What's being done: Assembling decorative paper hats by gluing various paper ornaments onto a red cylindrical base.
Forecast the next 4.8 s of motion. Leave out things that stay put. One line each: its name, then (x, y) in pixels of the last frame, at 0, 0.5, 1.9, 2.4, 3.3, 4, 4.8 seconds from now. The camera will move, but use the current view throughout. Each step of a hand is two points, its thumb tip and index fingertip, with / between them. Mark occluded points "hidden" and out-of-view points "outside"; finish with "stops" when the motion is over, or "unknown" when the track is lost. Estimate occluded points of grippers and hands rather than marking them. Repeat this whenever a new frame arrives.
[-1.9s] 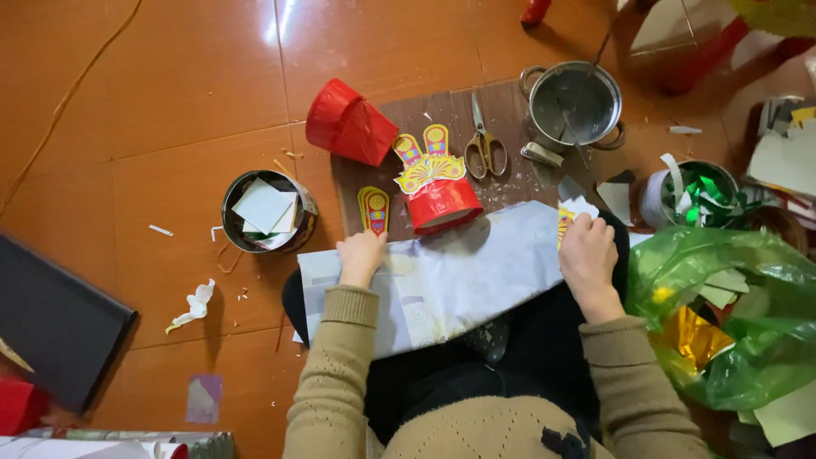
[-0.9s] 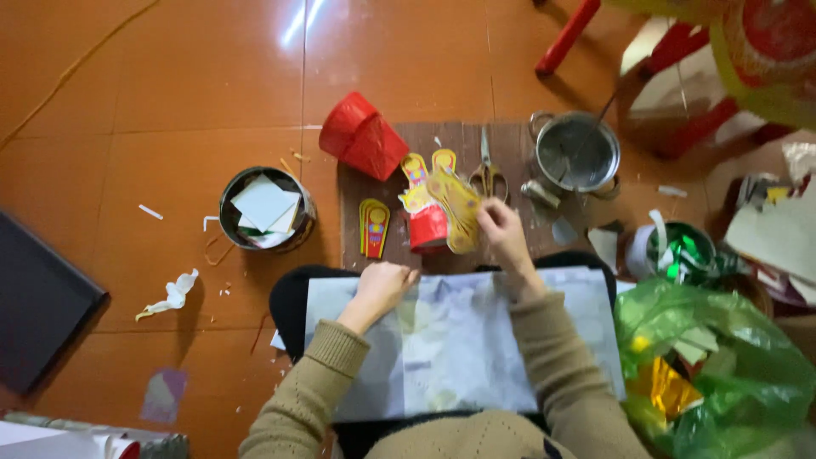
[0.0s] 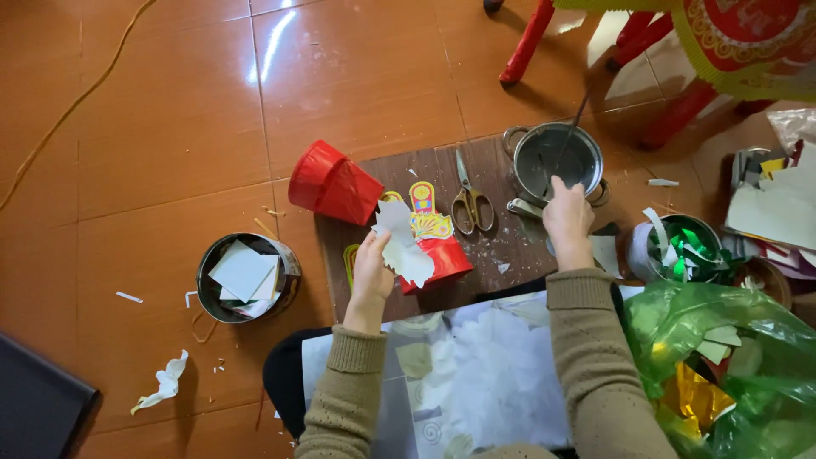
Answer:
yellow fan-shaped paper ornament: (403, 242) (403, 235) (398, 238) (377, 224) (379, 223) (387, 255) (424, 264)
thin glue stick applicator: (548, 182) (538, 180) (439, 234) (420, 236) (559, 189) (554, 198) (554, 198)
left hand: (390, 232)/(387, 221) (384, 228)/(386, 221) (385, 235)/(381, 215) (364, 234)/(369, 226) (362, 231)/(365, 220) (354, 272)/(370, 261) (395, 266)/(400, 268)
right hand: (558, 200)/(549, 179) (533, 221)/(533, 204) (463, 249)/(450, 235) (463, 259)/(450, 248) (564, 195)/(557, 186) (411, 256)/(413, 251) (451, 266)/(456, 264)

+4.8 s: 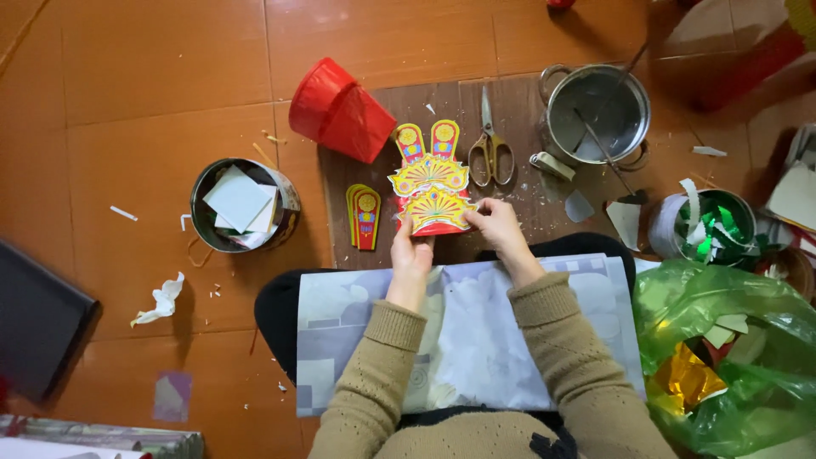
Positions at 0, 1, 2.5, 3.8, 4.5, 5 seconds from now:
red paper hat with yellow ornaments: (431, 189) (444, 167) (448, 188) (427, 141) (482, 30) (482, 30)
red paper hat base: (340, 111) (340, 111) (340, 111) (340, 111) (340, 111) (356, 105)
yellow fan-shaped paper ornament: (437, 212) (441, 205) (469, 199) (460, 150) hidden hidden
left hand: (407, 211)/(411, 213) (400, 201)/(406, 198) (434, 190)/(452, 141) (398, 176)/(366, 160) (395, 171)/(387, 169) (411, 185)/(414, 184)
right hand: (465, 215)/(471, 214) (481, 195)/(491, 167) (520, 241)/(498, 240) (458, 173)/(462, 173) (405, 88)/(411, 84) (340, 98)/(331, 89)

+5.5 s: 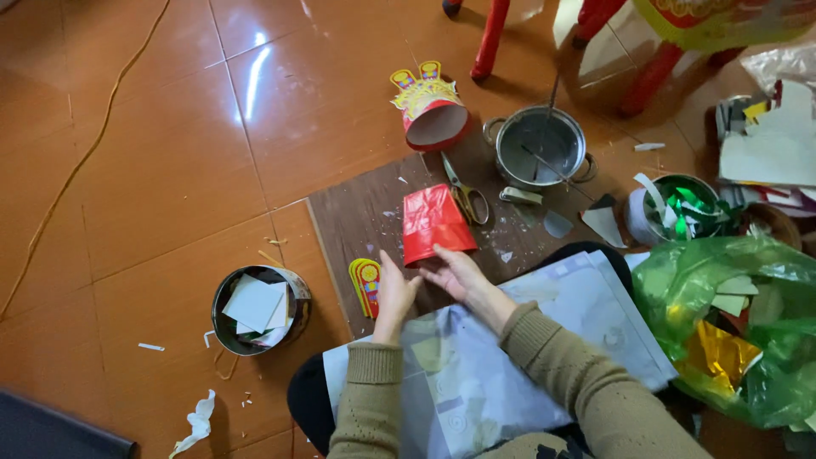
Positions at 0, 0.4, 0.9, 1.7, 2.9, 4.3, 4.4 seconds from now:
red paper hat base: (435, 224) (432, 234) (429, 244) (419, 254) (419, 256) (410, 260) (410, 262)
thin glue stick applicator: (555, 171) (537, 172) (511, 180) (427, 249) (464, 239) (544, 187) (544, 187)
left hand: (421, 277)/(382, 251) (416, 280)/(393, 249) (404, 285)/(390, 253) (397, 297)/(384, 264) (395, 302)/(382, 268) (360, 306)/(339, 297) (362, 304)/(342, 296)
right hand: (434, 242)/(433, 247) (536, 189)/(541, 180) (515, 215)/(517, 201) (469, 255)/(460, 254) (498, 240)/(492, 241) (423, 277)/(403, 263) (431, 300)/(409, 274)

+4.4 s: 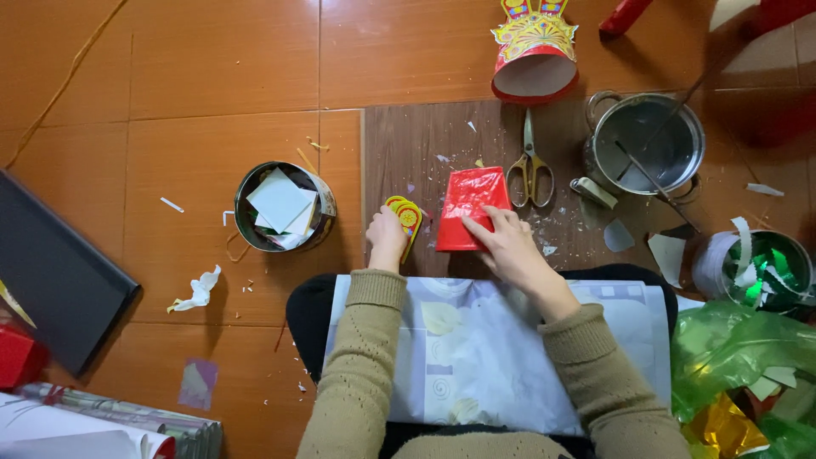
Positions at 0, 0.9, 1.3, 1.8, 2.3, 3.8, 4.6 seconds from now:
stack of red-yellow ear-shaped ornaments: (405, 224) (442, 197) (439, 194) (400, 197) stops
red-yellow ear-shaped ornament: hidden hidden hidden hidden (435, 186) (453, 159) (465, 165)
red-yellow ear-shaped ornament: hidden hidden hidden hidden hidden (521, 146) (498, 167)
left hand: (403, 230)/(386, 215) (431, 204)/(428, 201) (429, 199)/(425, 197) (465, 216)/(436, 183) (449, 213)/(440, 183) (457, 165)/(450, 165) (470, 166)/(464, 165)
right hand: (477, 255)/(466, 220) (453, 214)/(459, 217) (462, 205)/(468, 208) (456, 215)/(462, 212) (455, 223)/(450, 198) (523, 159)/(522, 159) (499, 174)/(505, 168)

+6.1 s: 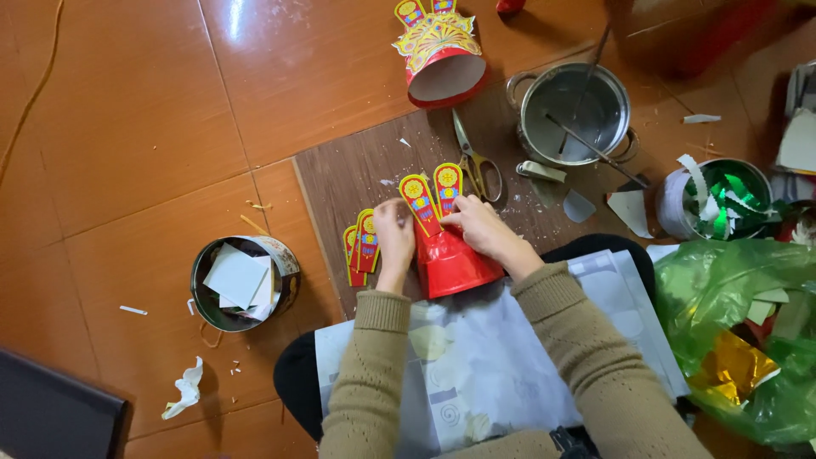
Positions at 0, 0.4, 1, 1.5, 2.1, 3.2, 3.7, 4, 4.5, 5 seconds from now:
thin glue stick applicator: (593, 149) (593, 149) (593, 149) (593, 149) (593, 149) (561, 160) (528, 160) (442, 239) (456, 243) (455, 219)
yellow fan-shaped paper ornament: hidden hidden hidden (728, 332) (748, 345) (410, 221) (417, 219) (411, 220) (389, 220) (415, 235)
left hand: (412, 214)/(407, 203) (429, 224)/(415, 199) (413, 223)/(431, 222) (409, 224)/(424, 218) (416, 217)/(427, 207) (398, 217)/(391, 199) (410, 227)/(396, 201) (409, 244)/(389, 203) (364, 224)/(364, 205) (391, 228)/(392, 210)
right hand: (464, 221)/(443, 225) (520, 217)/(523, 211) (760, 317)/(750, 313) (718, 331)/(724, 337) (754, 331)/(757, 347) (569, 192)/(570, 178) (541, 198)/(532, 193) (493, 254)/(479, 247) (494, 252)/(486, 241) (482, 239)/(478, 226)

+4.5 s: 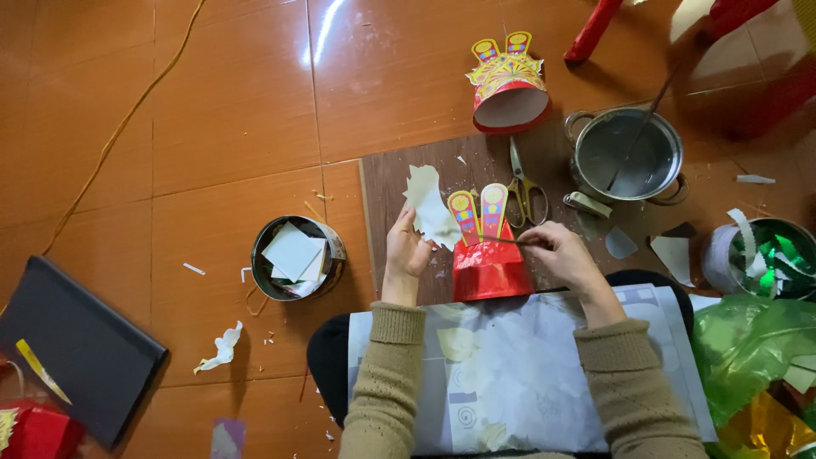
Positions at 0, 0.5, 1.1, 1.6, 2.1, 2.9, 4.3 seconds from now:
thin glue stick applicator: (491, 237) (493, 215) (468, 242) (599, 177) (621, 193) (621, 193) hidden
yellow fan-shaped paper ornament: (432, 208) (454, 225) (441, 213) (435, 210) (453, 214) (476, 231) (480, 233)
left hand: (410, 207)/(412, 192) (433, 215)/(437, 199) (419, 213)/(420, 199) (412, 208)/(413, 190) (430, 215)/(434, 201) (455, 237)/(442, 237) (460, 249)/(468, 229)
right hand: (525, 253)/(519, 241) (515, 239)/(514, 226) (506, 262)/(498, 253) (604, 198)/(594, 190) (477, 250)/(463, 230) (497, 229)/(507, 228) (499, 244)/(497, 226)

